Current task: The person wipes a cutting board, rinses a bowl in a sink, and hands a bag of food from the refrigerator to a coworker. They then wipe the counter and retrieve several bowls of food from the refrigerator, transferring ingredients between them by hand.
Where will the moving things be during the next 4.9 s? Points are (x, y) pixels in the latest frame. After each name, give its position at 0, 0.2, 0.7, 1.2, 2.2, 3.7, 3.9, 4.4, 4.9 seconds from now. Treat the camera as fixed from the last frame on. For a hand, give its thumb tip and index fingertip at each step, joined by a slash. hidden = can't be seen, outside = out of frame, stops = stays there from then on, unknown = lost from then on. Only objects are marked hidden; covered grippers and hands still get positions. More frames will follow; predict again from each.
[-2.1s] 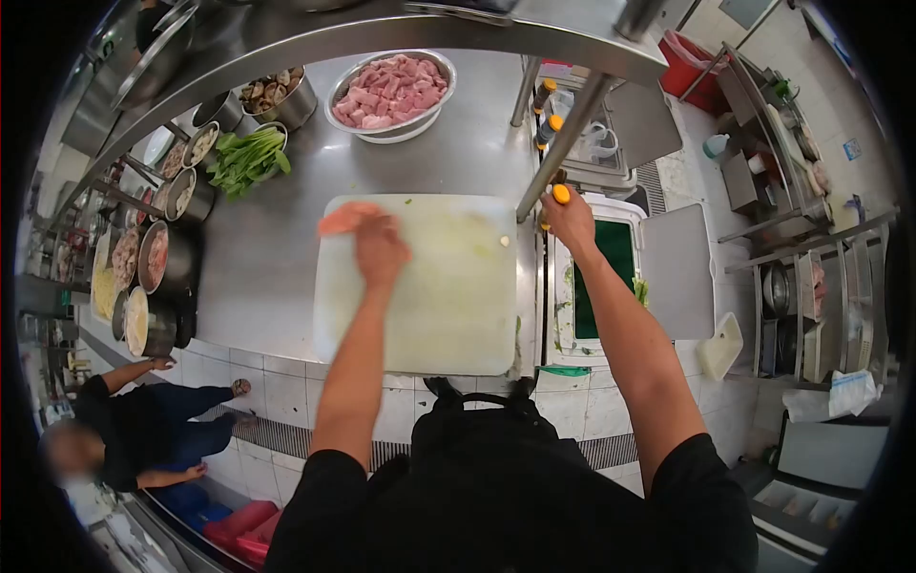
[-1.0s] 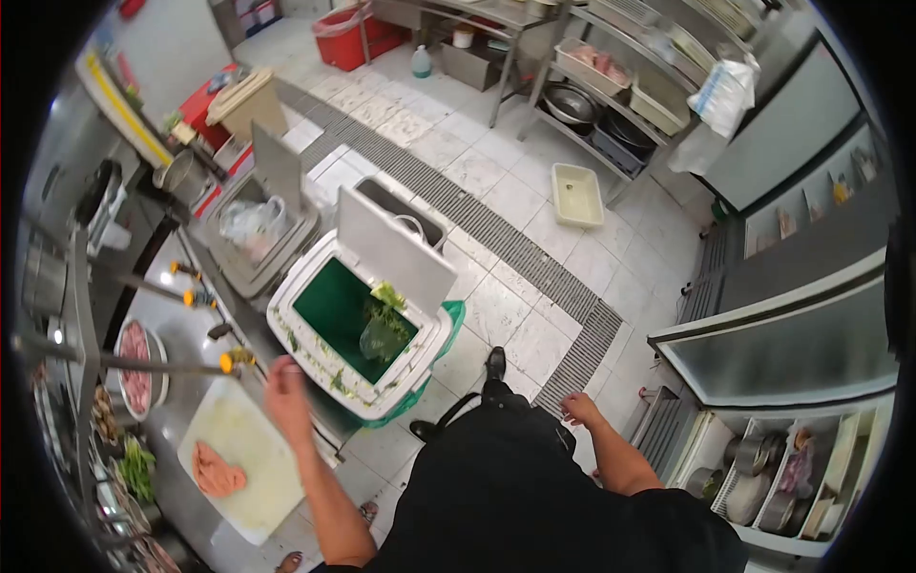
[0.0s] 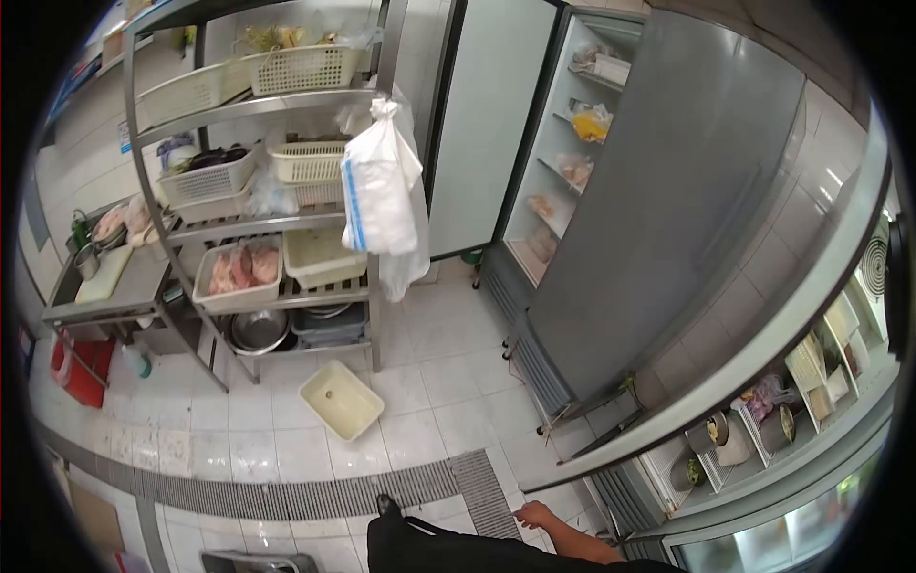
left hand: (344, 570)/(345, 567) (324, 457)/(319, 460) (331, 423)/(327, 423) (227, 447)/(230, 451) (133, 462)/(138, 468) (92, 243)/(94, 244) (95, 268)/(98, 272) (94, 263)/(96, 267) (77, 301)/(81, 296)
right hand: (510, 510)/(519, 517) (502, 485)/(505, 490) (442, 434)/(449, 436) (353, 379)/(358, 380) (136, 386)/(134, 391) (70, 250)/(69, 255) (78, 238)/(79, 241) (76, 241)/(79, 243) (70, 284)/(72, 287)

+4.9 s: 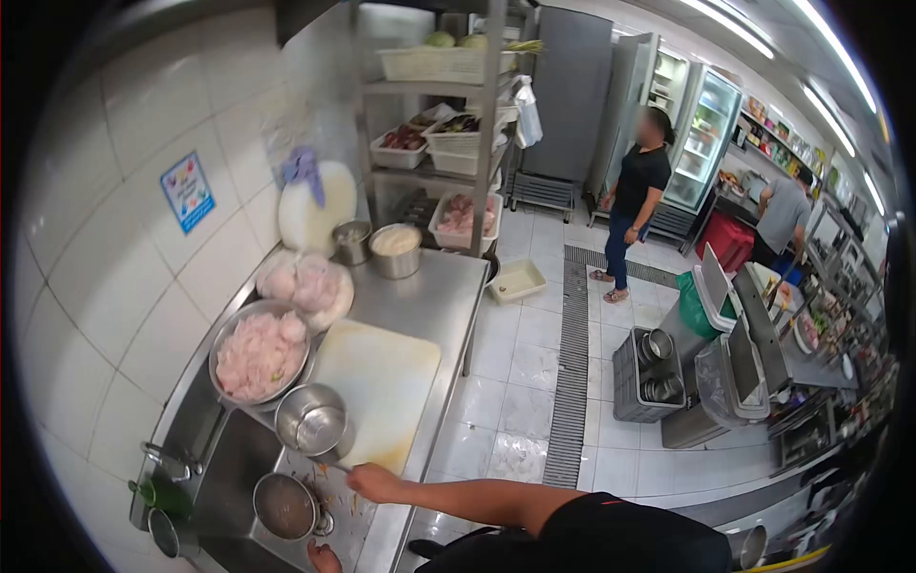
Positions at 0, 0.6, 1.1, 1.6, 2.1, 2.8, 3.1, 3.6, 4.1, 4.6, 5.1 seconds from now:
left hand: (320, 543)/(307, 532) (437, 463)/(427, 449) (533, 348)/(530, 343) unknown
right hand: (354, 481)/(357, 482) (601, 391)/(602, 397) (667, 418)/(668, 419) unknown

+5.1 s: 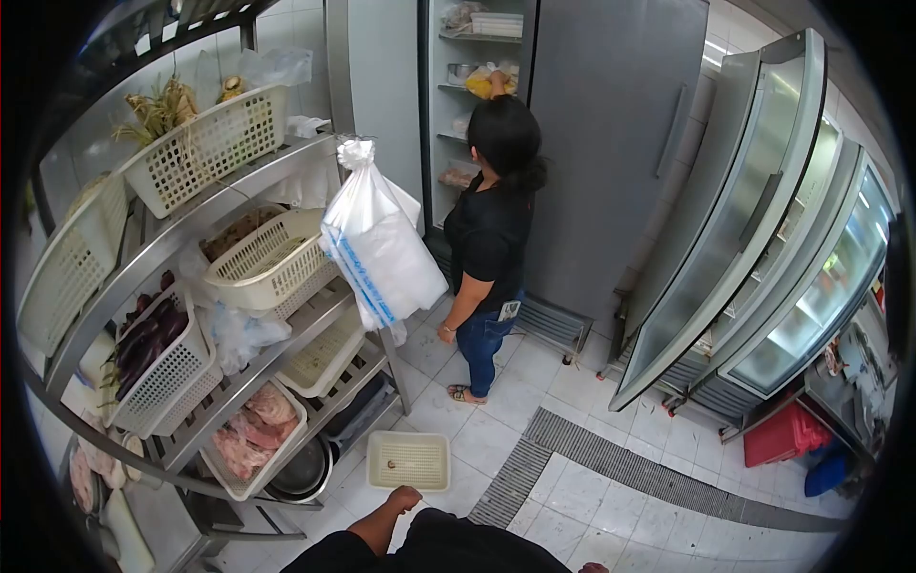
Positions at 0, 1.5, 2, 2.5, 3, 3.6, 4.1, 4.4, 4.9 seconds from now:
left hand: (420, 493)/(415, 501) (429, 491)/(427, 499) (425, 489)/(421, 496) (452, 472)/(451, 472) (488, 442)/(484, 445) (501, 362)/(499, 363) (558, 231)/(560, 232) (585, 217)/(587, 219) (603, 229)/(602, 225)
right hand: (587, 566)/(585, 565) (584, 570)/(586, 564) (581, 564)/(581, 562) outside/(561, 572) (600, 517)/(596, 517) (609, 427)/(608, 429) (595, 372)/(593, 373) (592, 348)/(590, 350) (591, 310)/(589, 312)

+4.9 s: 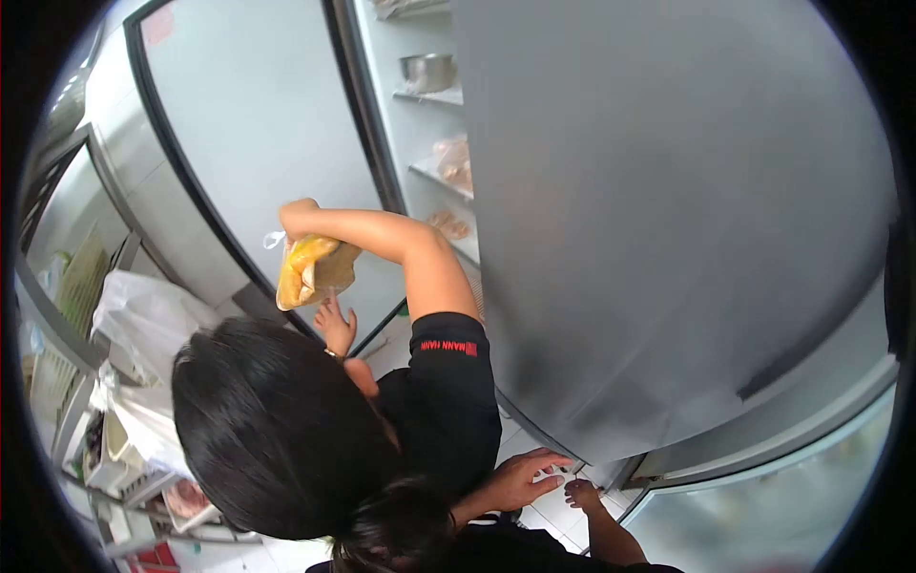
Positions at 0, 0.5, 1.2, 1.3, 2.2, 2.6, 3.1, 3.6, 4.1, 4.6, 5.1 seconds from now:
knotted clear bag of brownish food: hidden hidden hidden hidden outside outside outside (359, 25) (479, 75) (468, 74) (468, 74)
clear bag of yellow food: hidden hidden hidden hidden (409, 0) (409, 0) (409, 0) (409, 0) (409, 0) outside outside
left hand: (559, 477)/(570, 458) (520, 388)/(516, 373) (437, 336)/(434, 328) (420, 329)/(416, 322) (350, 1)/outside outside outside (328, 5)/outside (453, 46)/(463, 33) outside outside
right hand: (566, 485)/(563, 485) (568, 486)/(567, 486) (571, 465)/(570, 464) (560, 456)/(559, 455) (437, 309)/(441, 313) (438, 278)/(443, 278) (422, 265)/(427, 264) (419, 272)/(425, 271) (393, 220)/(399, 213) (430, 91)/(435, 63) (426, 86)/(432, 70)

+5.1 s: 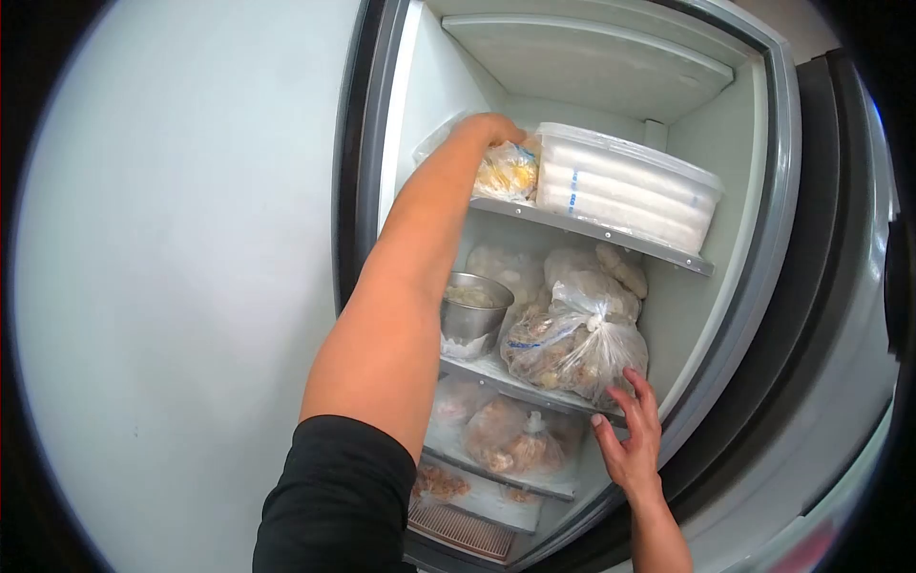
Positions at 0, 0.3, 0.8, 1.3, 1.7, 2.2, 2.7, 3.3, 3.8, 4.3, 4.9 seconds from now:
clear bag of yellow food: (499, 168) (502, 170) (502, 168) (497, 167) (519, 166) (509, 165) (552, 172) (653, 188) (653, 188) (521, 178) (507, 159)
clear lidded tub of white rolls: (627, 189) (627, 189) (618, 185) (616, 183) (615, 183) (613, 183) (610, 183) (630, 159) (621, 185) stops
left hand: (521, 141)/(507, 135) (510, 138)/(499, 133) (481, 138)/(480, 131) (494, 123)/(487, 124) (522, 165)/(509, 156) (536, 92)/(518, 102) (536, 83)/(511, 75) (668, 129)/(629, 104) (670, 156)/(631, 124) (522, 140)/(517, 142) (508, 70)/(500, 68)
right hand: (602, 415)/(612, 387) (636, 320)/(646, 295) (632, 169)/(652, 140) stops

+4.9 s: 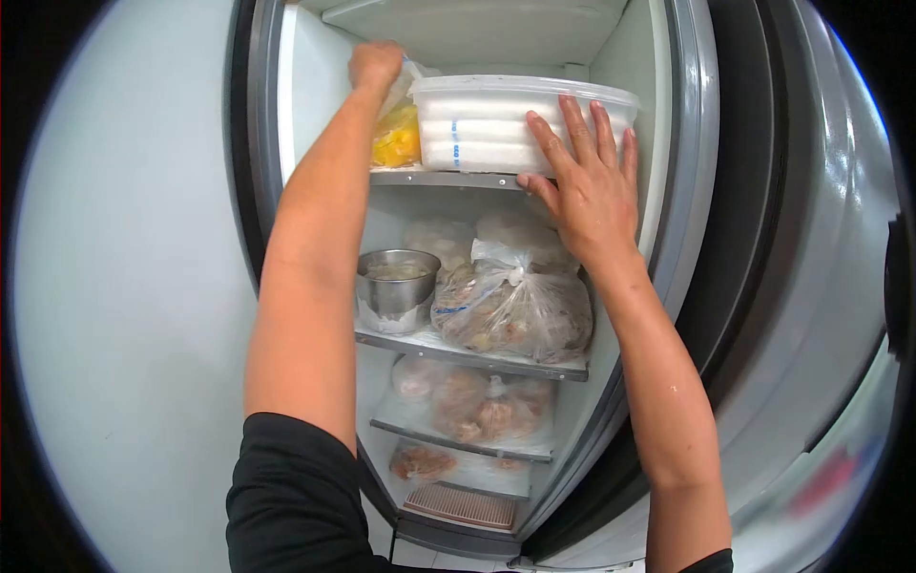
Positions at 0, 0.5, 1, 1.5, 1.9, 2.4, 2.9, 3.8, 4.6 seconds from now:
clear bag of yellow food: (396, 132) (404, 135) (414, 116) (422, 105) (428, 120) (413, 112) (402, 116) (411, 102) (376, 117)
clear lidded tub of white rolls: (522, 127) (520, 125) (522, 102) (525, 91) (524, 86) (520, 101) (521, 91) (518, 111) (532, 127)
left hand: (395, 47)/(391, 47) (426, 153)/(414, 98) (426, 126)/(418, 74) (442, 113)/(430, 70) (449, 87)/(435, 47) (436, 109)/(426, 73) (419, 119)/(412, 74) (416, 111)/(421, 66) (405, 74)/(404, 73)
right hand: (534, 168)/(538, 112) (519, 147)/(544, 101) (516, 119)/(553, 68) (512, 93)/(542, 40) (534, 92)/(558, 37) (531, 116)/(499, 45) (551, 98)/(506, 26) (506, 143)/(481, 61) (484, 96)/(511, 86)

